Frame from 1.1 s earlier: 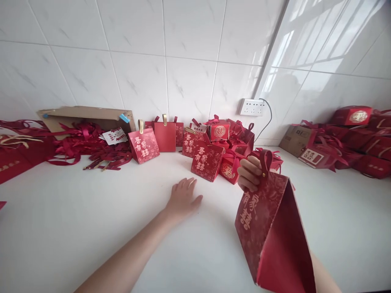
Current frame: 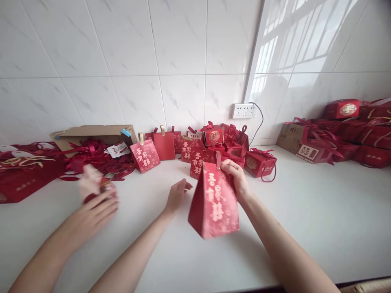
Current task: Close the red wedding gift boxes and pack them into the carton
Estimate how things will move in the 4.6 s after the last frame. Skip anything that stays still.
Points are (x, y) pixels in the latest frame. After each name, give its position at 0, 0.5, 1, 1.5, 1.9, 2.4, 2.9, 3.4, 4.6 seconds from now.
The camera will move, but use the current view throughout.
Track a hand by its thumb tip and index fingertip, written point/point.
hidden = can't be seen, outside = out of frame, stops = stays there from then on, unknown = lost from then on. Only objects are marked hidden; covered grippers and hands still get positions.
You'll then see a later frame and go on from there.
red gift box with gold calligraphy: (214, 201) (210, 197) (206, 201) (206, 199) (205, 200) (205, 206) (203, 204) (204, 188) hidden
left hand: (184, 178)/(191, 189) (202, 195)/(197, 187) (196, 192)/(195, 187) (196, 192)/(195, 187) (195, 194)/(194, 188) (186, 199)/(192, 194) (184, 188)/(191, 182) (178, 180)/(190, 173) (305, 271)/(312, 271)
right hand: (222, 166)/(224, 168) (212, 170)/(213, 172) (209, 172)/(210, 173) (219, 170)/(212, 170) (216, 175)/(212, 172) (221, 177)/(217, 174) (217, 170)/(213, 163) (214, 172)/(207, 178) unknown

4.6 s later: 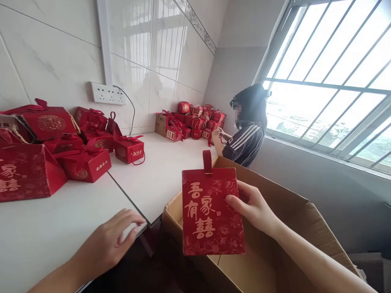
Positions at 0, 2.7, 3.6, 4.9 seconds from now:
left hand: (138, 229)/(144, 225) (2, 253)/(16, 251) outside outside
right hand: (224, 196)/(215, 188) outside outside outside

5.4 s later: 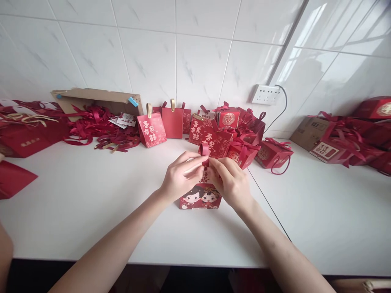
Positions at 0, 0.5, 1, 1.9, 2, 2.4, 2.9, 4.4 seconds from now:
left hand: (201, 166)/(212, 158) (202, 169)/(212, 158) (204, 167)/(202, 156) (205, 167)/(200, 164) (205, 167)/(200, 165) (205, 168)/(200, 166) (206, 168)/(203, 169) (206, 168)/(204, 169)
right hand: (210, 168)/(207, 161) (212, 168)/(206, 167) (209, 167)/(212, 172) stops

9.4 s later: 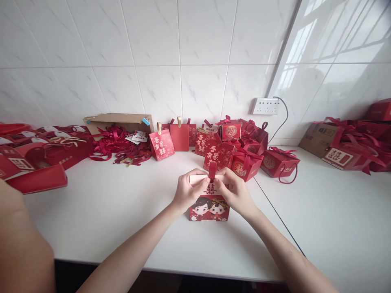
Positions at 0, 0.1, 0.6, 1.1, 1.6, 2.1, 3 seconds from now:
red gift box with cartoon couple: (209, 202) (209, 202) (209, 202) (210, 201) (209, 202) (209, 201) (223, 173)
left hand: (212, 179)/(209, 180) (211, 178)/(209, 180) (211, 178)/(209, 180) (209, 177)/(208, 180) (212, 178)/(208, 180) (210, 178)/(209, 179) (211, 190)/(201, 163)
right hand: (214, 178)/(215, 182) (214, 178)/(216, 182) (215, 178)/(217, 183) (215, 178)/(216, 183) (215, 177)/(214, 181) (214, 177)/(216, 183) (248, 162)/(244, 157)

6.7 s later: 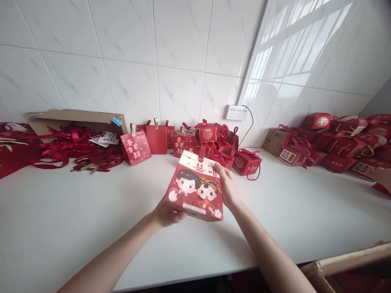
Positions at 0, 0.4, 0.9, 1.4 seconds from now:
red gift box with cartoon couple: (195, 186) (185, 175) (190, 174) (187, 174)
left hand: (186, 201)/(191, 189) (172, 175)/(183, 171) (171, 180)/(183, 169) (168, 165)/(179, 163)
right hand: (214, 162)/(210, 171) (203, 168)/(199, 169) (210, 168)/(204, 167) (207, 166)/(200, 166)

